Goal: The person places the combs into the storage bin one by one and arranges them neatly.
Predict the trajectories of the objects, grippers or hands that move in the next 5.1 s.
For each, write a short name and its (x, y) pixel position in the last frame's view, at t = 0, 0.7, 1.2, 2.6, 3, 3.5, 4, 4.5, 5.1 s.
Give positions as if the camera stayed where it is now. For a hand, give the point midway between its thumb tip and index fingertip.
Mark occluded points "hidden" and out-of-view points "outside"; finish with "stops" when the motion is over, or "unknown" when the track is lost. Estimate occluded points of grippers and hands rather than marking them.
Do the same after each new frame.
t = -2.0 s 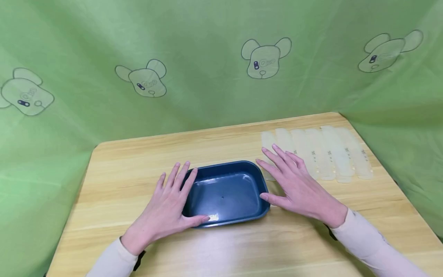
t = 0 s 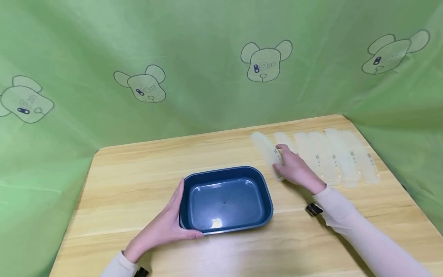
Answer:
translucent cream comb: (268, 152) (264, 155) (247, 167) (227, 211) (226, 213) stops
translucent cream comb: (283, 140) (283, 140) (283, 140) (283, 140) (283, 140) (283, 140) (283, 140) (283, 140) (290, 156)
right hand: (285, 154) (284, 154) (269, 165) (247, 198) (248, 199) (247, 201) (249, 192) (278, 163) (301, 157)

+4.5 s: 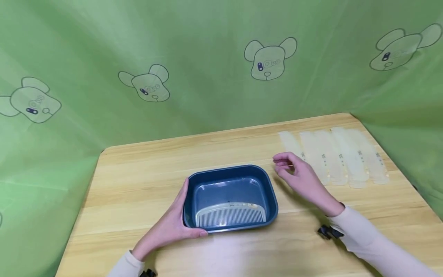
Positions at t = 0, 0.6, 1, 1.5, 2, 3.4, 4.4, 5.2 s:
translucent cream comb: (291, 147) (294, 154) (290, 152) (285, 152) (282, 159) (241, 186) (229, 208) (229, 213)
right hand: (283, 162) (306, 156) (308, 158) (303, 157) (301, 157) (268, 179) (251, 196) (251, 202)

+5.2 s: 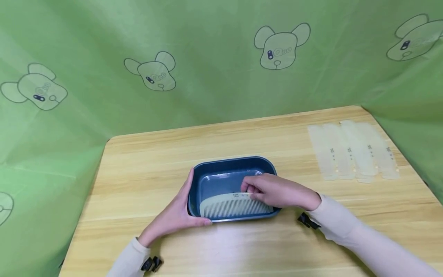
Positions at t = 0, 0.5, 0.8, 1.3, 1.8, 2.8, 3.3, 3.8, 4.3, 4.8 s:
translucent cream comb: (322, 152) (322, 152) (322, 152) (322, 152) (322, 152) (322, 152) (322, 147) (316, 145) (318, 147) (318, 148)
right hand: (256, 194) (255, 195) (254, 195) (258, 182) (287, 160) (327, 148) (332, 154) (335, 151) (334, 151) (333, 146)

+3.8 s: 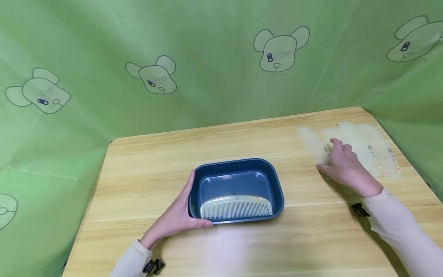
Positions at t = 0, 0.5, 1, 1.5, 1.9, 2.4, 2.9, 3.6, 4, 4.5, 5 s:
translucent cream comb: (316, 147) (317, 149) (317, 150) (296, 146) (276, 156) (258, 173) (247, 180) (237, 200) (236, 206) stops
right hand: (336, 152) (335, 153) (334, 148) (318, 148) (300, 157) (284, 169) (271, 177) (257, 190) (256, 197) stops

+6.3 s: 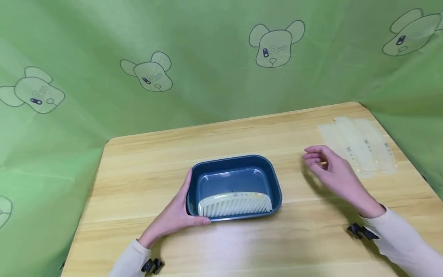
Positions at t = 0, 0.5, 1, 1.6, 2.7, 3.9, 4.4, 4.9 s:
translucent cream comb: (336, 145) (336, 145) (336, 145) (332, 145) (328, 146) (324, 149) (308, 149) (284, 160)
right hand: (314, 155) (335, 152) (343, 152) (350, 156) (349, 159) (341, 145) (329, 144) (305, 156)

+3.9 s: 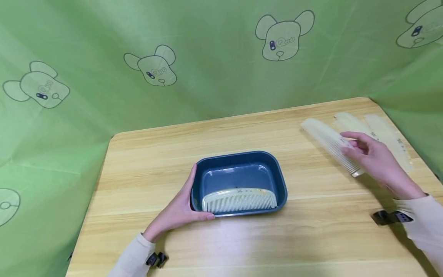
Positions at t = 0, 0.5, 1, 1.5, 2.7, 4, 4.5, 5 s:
translucent cream comb: (333, 145) (316, 144) (291, 156) (265, 170) (238, 194) (236, 199) (240, 200) (240, 200)
right hand: (349, 142) (337, 141) (312, 152) (288, 163) (259, 182) (258, 189) (261, 181) (283, 163)

